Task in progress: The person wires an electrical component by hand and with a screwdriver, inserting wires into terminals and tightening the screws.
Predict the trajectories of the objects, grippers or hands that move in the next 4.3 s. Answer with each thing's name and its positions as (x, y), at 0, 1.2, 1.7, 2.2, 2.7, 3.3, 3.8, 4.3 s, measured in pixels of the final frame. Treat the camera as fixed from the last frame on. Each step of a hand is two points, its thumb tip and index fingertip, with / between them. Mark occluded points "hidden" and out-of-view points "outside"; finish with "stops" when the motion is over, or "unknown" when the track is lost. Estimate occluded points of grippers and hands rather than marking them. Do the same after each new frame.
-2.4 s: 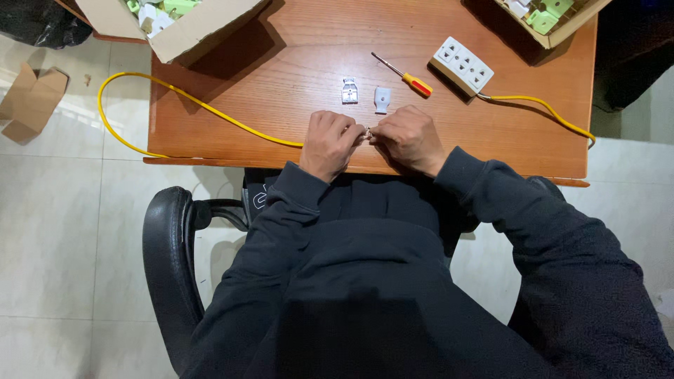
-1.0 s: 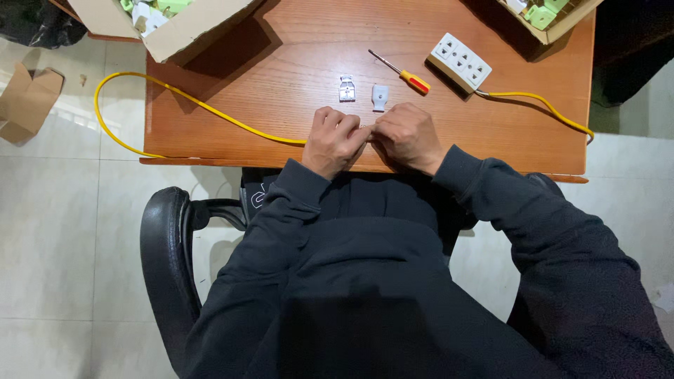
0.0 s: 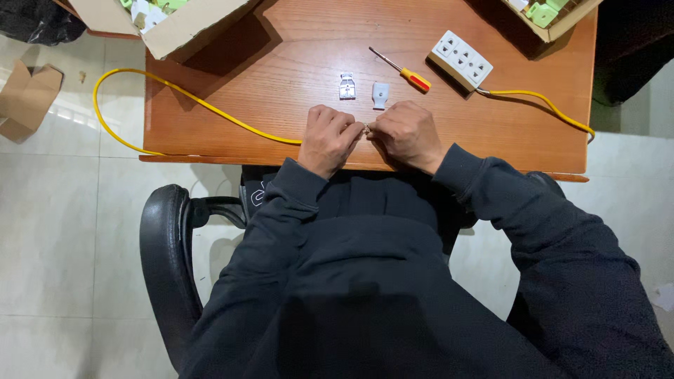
small metal plug pin: (368, 128) (361, 119) (360, 121) (361, 115) stops
right hand: (368, 126)/(376, 132) (365, 115)/(371, 128) (369, 117)/(371, 122) (365, 122)/(363, 120) (375, 140)/(377, 125) (375, 127)/(381, 123) (366, 121)/(375, 124) (365, 124)/(371, 122)

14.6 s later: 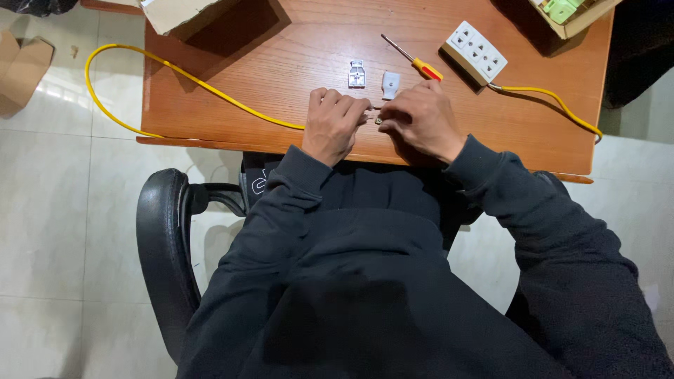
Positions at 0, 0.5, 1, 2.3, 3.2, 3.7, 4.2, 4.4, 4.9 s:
small metal plug pin: (375, 107) (365, 138) (365, 134) hidden hidden hidden (374, 116) stops
left hand: (368, 111)/(368, 105) (377, 114)/(373, 107) (374, 111)/(372, 109) (374, 117)/(374, 107) (372, 113)/(376, 108) (371, 118)/(369, 104) (367, 121)/(366, 115) (371, 128)/(375, 119) (370, 116)/(373, 113)
right hand: (380, 125)/(384, 115) (389, 110)/(387, 114) (374, 112)/(375, 119) (377, 116)/(378, 113) (379, 117)/(375, 117) (367, 123)/(369, 121) (380, 118)/(384, 113) (386, 122)/(389, 115) (381, 128)/(383, 120)

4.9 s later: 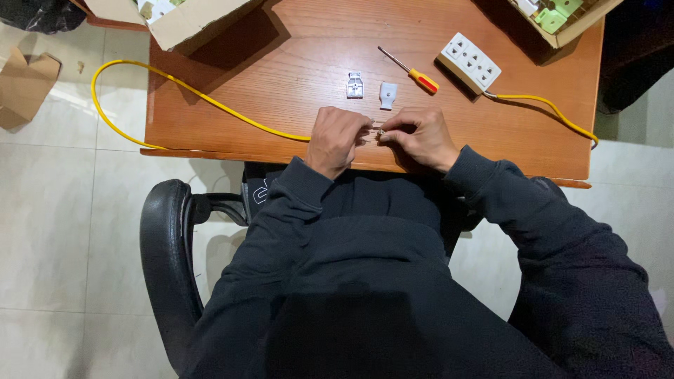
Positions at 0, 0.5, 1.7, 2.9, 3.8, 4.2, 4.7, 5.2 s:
right hand: (379, 137)/(382, 129) (377, 136)/(378, 130) (383, 131)/(382, 128) (386, 122)/(381, 125) (384, 121)/(383, 122) (383, 123)/(384, 123) (384, 123)/(381, 121) (377, 125)/(379, 119)

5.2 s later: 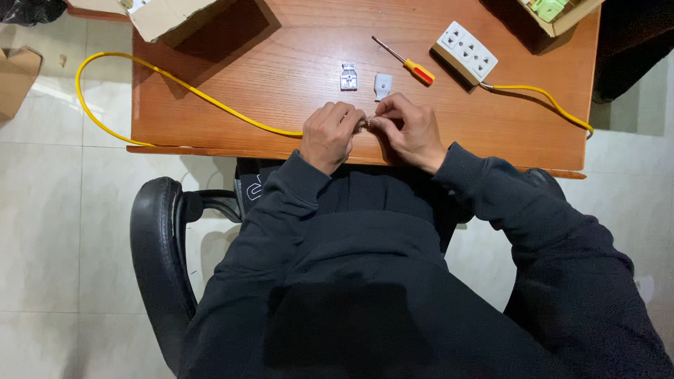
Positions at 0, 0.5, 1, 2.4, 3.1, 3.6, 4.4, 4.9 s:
red and yellow screwdriver: (408, 64) (408, 64) (408, 64) (392, 110) (392, 113) (393, 115) (389, 99) (389, 92)
small metal plug pin: (368, 121) (370, 118) (373, 113) (373, 111) (373, 111) (372, 112) (372, 99) (370, 92)
small metal plug pin: (367, 130) (370, 130) (374, 127) (375, 125) (375, 125) (374, 125) (374, 111) (372, 103)
left hand: (357, 115)/(363, 116) (365, 119)/(363, 120) (367, 123)/(365, 123) (367, 124)/(366, 121) (367, 124)/(365, 123) (366, 123)/(364, 123) (365, 113)/(363, 110) (364, 110)/(361, 105)
right hand: (372, 118)/(374, 113) (368, 123)/(371, 129) (378, 122)/(391, 125) (394, 105)/(398, 109) (401, 108)/(397, 111) (386, 115)/(400, 111) (386, 110)/(393, 92) (383, 98)/(393, 89)

